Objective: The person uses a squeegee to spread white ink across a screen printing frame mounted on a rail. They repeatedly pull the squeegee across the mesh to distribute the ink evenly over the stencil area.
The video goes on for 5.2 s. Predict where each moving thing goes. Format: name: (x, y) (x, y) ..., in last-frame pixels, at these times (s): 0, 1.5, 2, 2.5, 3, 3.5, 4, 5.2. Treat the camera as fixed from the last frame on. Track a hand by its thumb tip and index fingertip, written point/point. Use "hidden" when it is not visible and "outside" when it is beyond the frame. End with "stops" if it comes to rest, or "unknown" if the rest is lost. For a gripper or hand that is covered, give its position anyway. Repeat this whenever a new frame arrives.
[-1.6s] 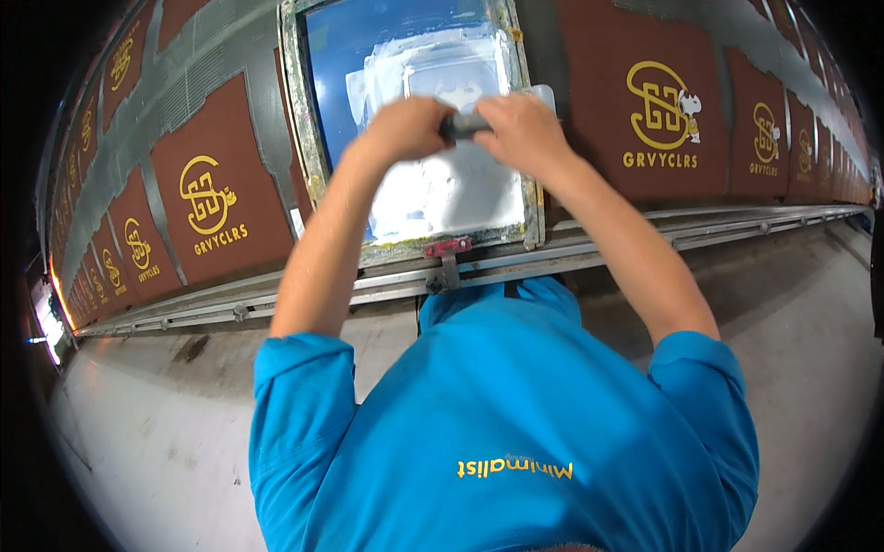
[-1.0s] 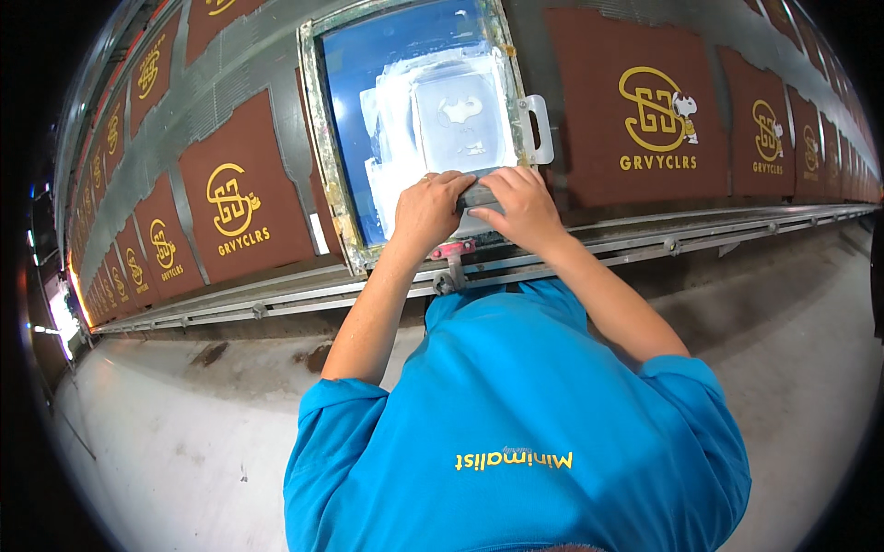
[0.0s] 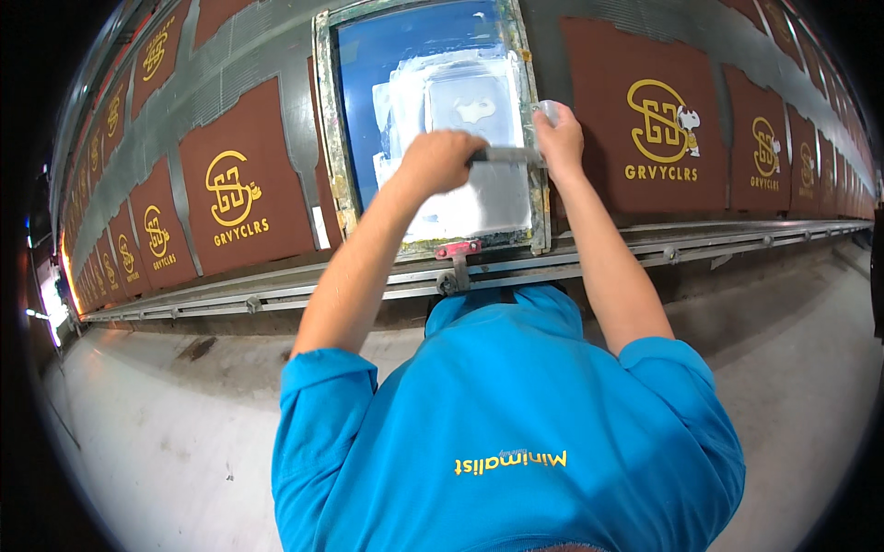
dark gray squeegee: (495, 157) (258, 232) (248, 138) (259, 234) (252, 177) (268, 256) (249, 176) (158, 231)
screen printing frame with blue mesh: (432, 117) (243, 176) (232, 183) (232, 183) (232, 183) (232, 183) (233, 176) (165, 220)
left hand: (462, 163)/(482, 151) (246, 246)/(254, 225) (238, 154)/(240, 145) (250, 239)/(253, 225) (246, 185)/(248, 173) (253, 266)/(263, 244) (238, 199)/(245, 175) (153, 243)/(158, 230)
right hand: (535, 110)/(546, 104) (293, 158)/(307, 139) (249, 145)/(259, 119) (268, 233)/(261, 225) (260, 178)/(253, 169) (287, 157)/(305, 143) (289, 147)/(302, 140) (178, 213)/(186, 205)

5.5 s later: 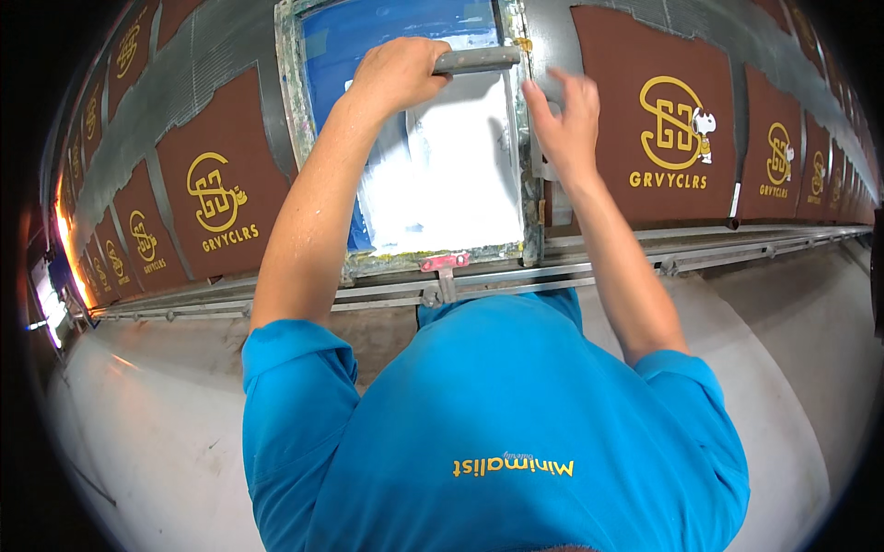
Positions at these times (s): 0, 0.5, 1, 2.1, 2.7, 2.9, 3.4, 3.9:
dark gray squeegee: (470, 62) (476, 177) (463, 74) (464, 104) (326, 240) (264, 252) (227, 160) (226, 148)
screen printing frame with blue mesh: (410, 117) (410, 117) (410, 117) (404, 108) (269, 165) (220, 184) stops
left hand: (440, 78)/(442, 66) (448, 188)/(460, 166) (449, 95)/(446, 79) (430, 134)/(457, 99) (311, 263)/(318, 228) (259, 279)/(260, 249) (209, 180)/(223, 165) (217, 168)/(227, 156)
right hand: (518, 91)/(539, 80) (492, 177)/(496, 175) (473, 82)/(490, 75) (538, 92)/(542, 90) (364, 108)/(377, 96) (293, 146)/(305, 133) (279, 159)/(295, 142) (233, 160)/(238, 150)

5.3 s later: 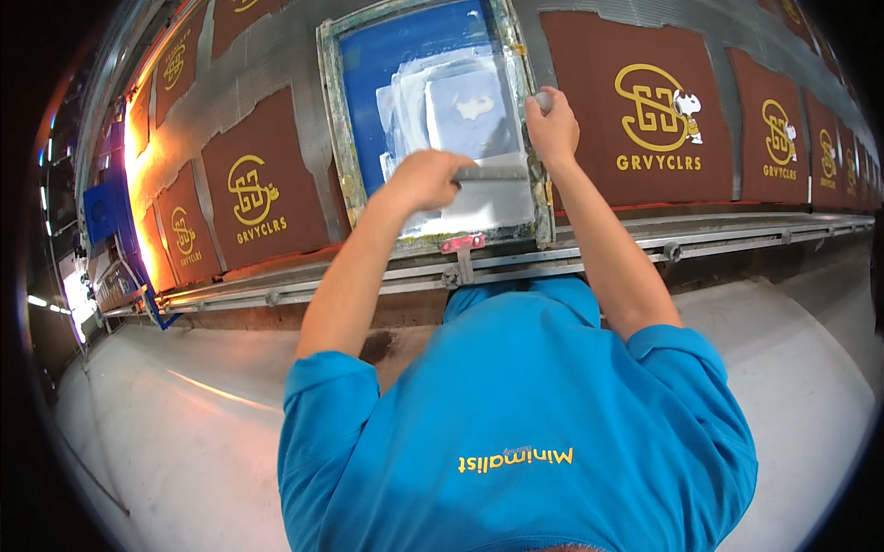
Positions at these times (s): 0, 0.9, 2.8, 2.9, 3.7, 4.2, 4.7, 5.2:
dark gray squeegee: (483, 174) (407, 211) (233, 264) (215, 248) (254, 264) (289, 351) (258, 391) (227, 379)
screen printing frame with blue mesh: (434, 117) (351, 139) (254, 187) (222, 198) (310, 271) (378, 359) (330, 402) (279, 386)
left hand: (450, 190)/(475, 168) (389, 241)/(397, 206) (234, 282)/(230, 272) (212, 261)/(217, 259) (232, 257)/(267, 256) (258, 344)/(295, 329) (228, 376)/(267, 374) (209, 370)/(238, 368)
right hand: (529, 99)/(545, 90) (448, 90)/(458, 86) (297, 145)/(310, 134) (287, 144)/(302, 133) (516, 364)/(527, 355) (534, 431)/(551, 414) (505, 464)/(509, 452) (439, 446)/(441, 441)

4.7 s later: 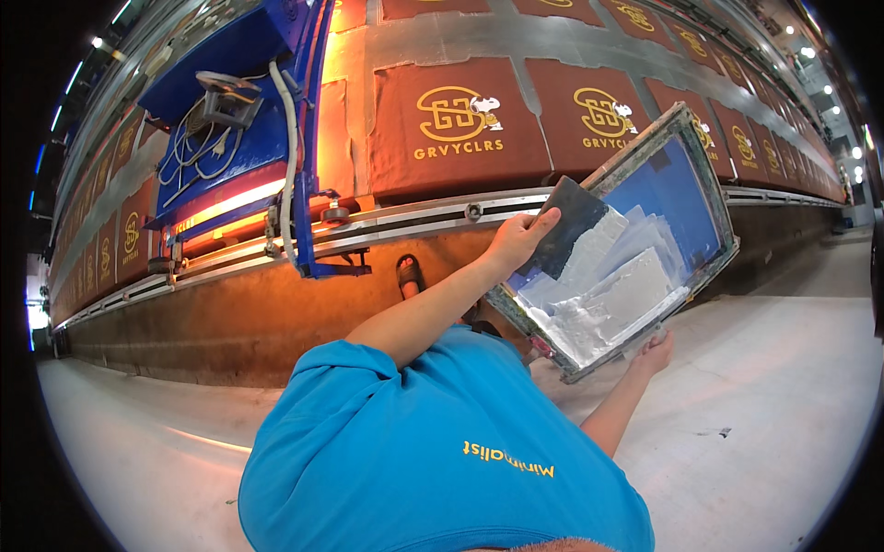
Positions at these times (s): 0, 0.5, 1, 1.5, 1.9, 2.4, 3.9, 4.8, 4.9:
dark gray squeegee: (573, 230) (502, 239) (436, 255) (379, 281) (341, 298) (185, 243) (149, 226) (166, 212) (166, 210)
screen printing frame with blue mesh: (617, 246) (542, 252) (470, 268) (409, 296) (365, 315) (157, 261) (160, 204) (168, 199) (169, 200)
left hand: (553, 209)/(552, 236) (480, 223)/(478, 252) (412, 239)/(423, 265) (354, 265)/(381, 282) (323, 290)/(340, 296) (172, 242)/(200, 252) (137, 226)/(149, 229) (163, 221)/(164, 222) (162, 221)/(164, 219)
right hand: (672, 332)/(667, 329) (633, 333)/(629, 333) (591, 343)/(594, 343) (547, 368)/(560, 368) (516, 388)/(519, 387) (420, 319)/(422, 298) (203, 180)/(212, 173) stops

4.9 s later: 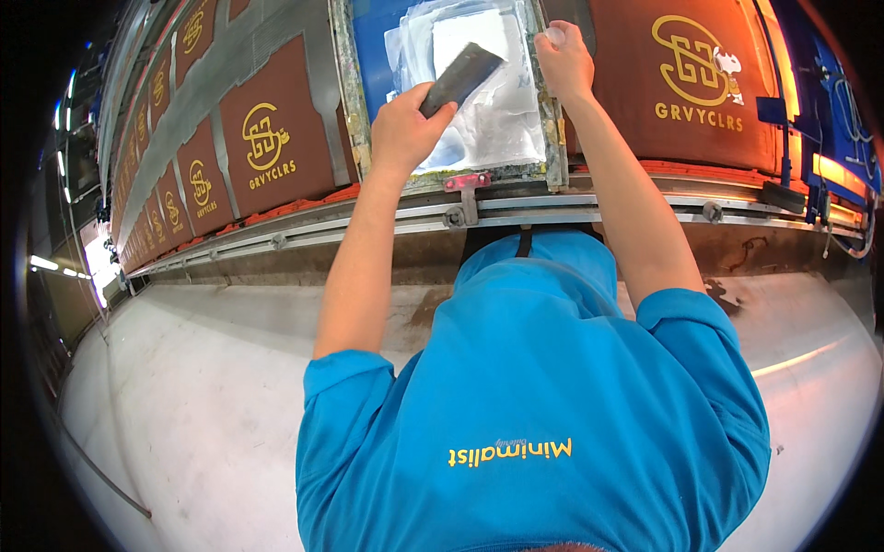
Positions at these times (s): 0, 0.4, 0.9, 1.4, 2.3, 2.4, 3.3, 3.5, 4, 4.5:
dark gray squeegee: (457, 83) (493, 139) (478, 2) (478, 7) (491, 93) (493, 115) (490, 72) (487, 141) (324, 172) (272, 134)
screen printing frame with blue mesh: (449, 59) (446, 60) (432, 50) (432, 50) (432, 50) (432, 50) (441, 50) (420, 57) (278, 124) (252, 135)
left hand: (452, 108)/(443, 102) (470, 159)/(480, 136) (463, 13)/(462, 5) (467, 18)/(453, 14) (475, 99)/(478, 90) (472, 128)/(479, 113) (464, 95)/(478, 66) (463, 172)/(480, 139) (314, 192)/(316, 168) (261, 149)/(266, 137)
right hand: (540, 37)/(555, 25) (544, 36)/(561, 24) (546, 44)/(565, 35) (489, 12)/(501, 3) (510, 96)/(515, 85) (503, 133)/(509, 110) (553, 28)/(558, 24) (550, 19)/(557, 15) (352, 74)/(362, 67) (313, 100)/(326, 90)

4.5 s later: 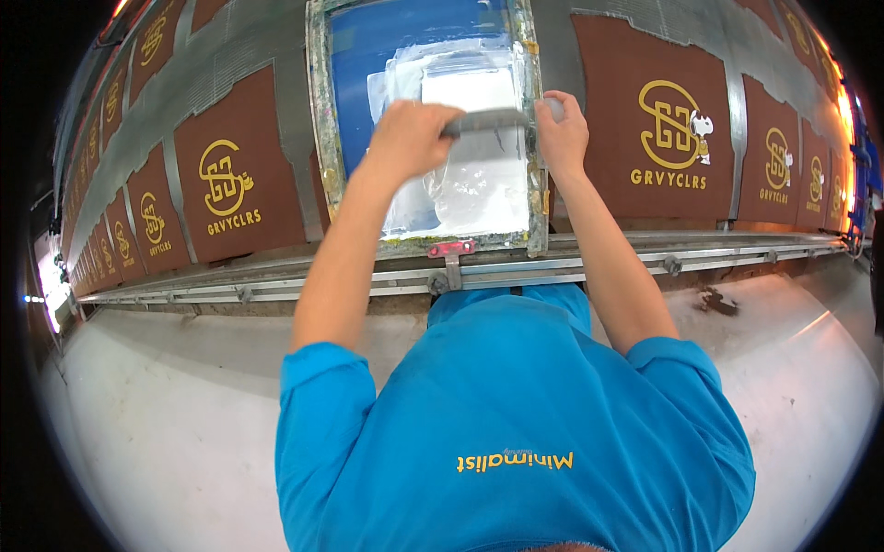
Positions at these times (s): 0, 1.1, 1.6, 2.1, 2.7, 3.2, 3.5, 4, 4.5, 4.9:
dark gray squeegee: (483, 123) (477, 104) (485, 183) (484, 136) (479, 214) (289, 228) (252, 226) (242, 128) (249, 218) (232, 125)
screen printing frame with blue mesh: (428, 110) (428, 110) (428, 110) (431, 106) (417, 112) (248, 167) (230, 171) (206, 183) stops
left hand: (452, 138)/(462, 123) (458, 119)/(453, 110) (460, 193)/(470, 178) (447, 147)/(466, 129) (459, 246)/(473, 213) (275, 251)/(280, 227) (242, 239)/(246, 225) (231, 145)/(234, 135) (243, 229)/(244, 214) (228, 140)/(227, 131)
right hand: (540, 102)/(547, 97) (490, 111)/(499, 97) (497, 195)/(504, 177) (543, 97)/(550, 94) (550, 84)/(556, 79) (323, 128)/(338, 117) (287, 144)/(304, 131) (251, 132)/(263, 108) (258, 225)/(251, 217) (237, 128)/(242, 118)

